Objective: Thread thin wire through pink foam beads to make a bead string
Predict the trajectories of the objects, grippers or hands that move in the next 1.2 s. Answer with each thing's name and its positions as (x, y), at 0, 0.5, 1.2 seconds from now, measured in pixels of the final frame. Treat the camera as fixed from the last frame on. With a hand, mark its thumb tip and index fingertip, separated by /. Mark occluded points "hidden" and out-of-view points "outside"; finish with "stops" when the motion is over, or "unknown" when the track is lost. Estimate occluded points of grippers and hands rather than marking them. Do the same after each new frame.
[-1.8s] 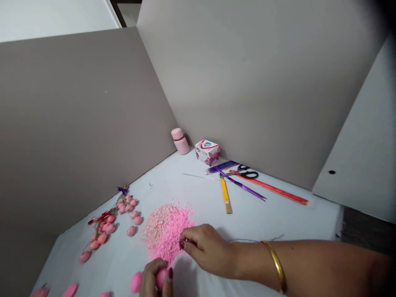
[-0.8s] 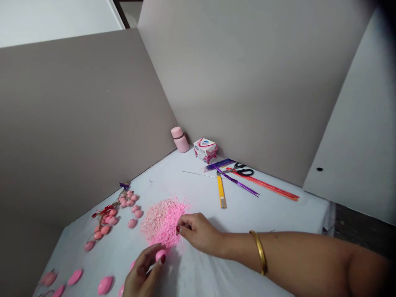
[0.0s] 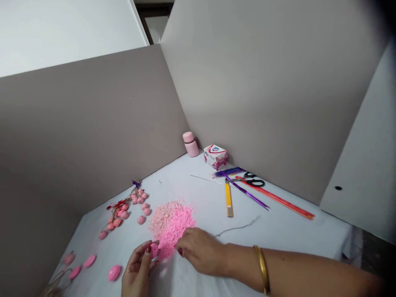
left hand: (151, 246)/(150, 242) (154, 246)/(155, 243) (156, 247)/(158, 244)
right hand: (185, 255)/(182, 260) (189, 240)/(184, 249) (193, 237)/(190, 244)

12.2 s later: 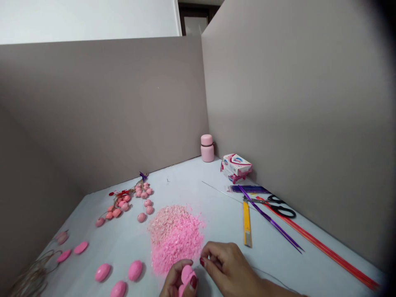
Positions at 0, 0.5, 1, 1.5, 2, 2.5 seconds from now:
pink foam bead (splits into halves): hidden hidden (166, 285) (53, 296) (53, 291) (38, 288)
thin wire: (267, 275) (265, 274) (260, 274) (197, 262) (197, 268) (197, 268)

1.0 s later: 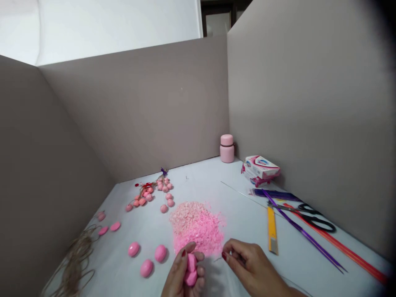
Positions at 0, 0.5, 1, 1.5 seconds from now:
pink foam bead (splits into halves): (191, 270) (100, 259) (99, 255) (97, 248)
thin wire: (290, 281) (219, 257) (218, 262) (219, 262)
left hand: (189, 251)/(191, 245) (73, 268)/(85, 259) (68, 263)/(80, 255) (155, 245)/(152, 233)

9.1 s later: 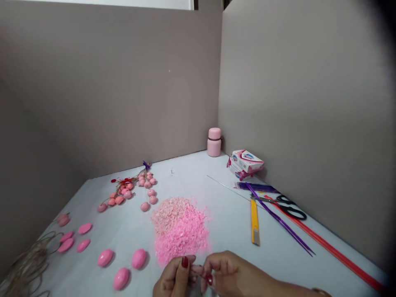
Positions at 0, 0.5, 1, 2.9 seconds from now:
thin wire: (198, 276) (203, 273) (205, 271) (265, 262)
right hand: (207, 287)/(206, 285) (212, 288)/(211, 295) (205, 276)/(218, 290) (217, 266)/(207, 276)

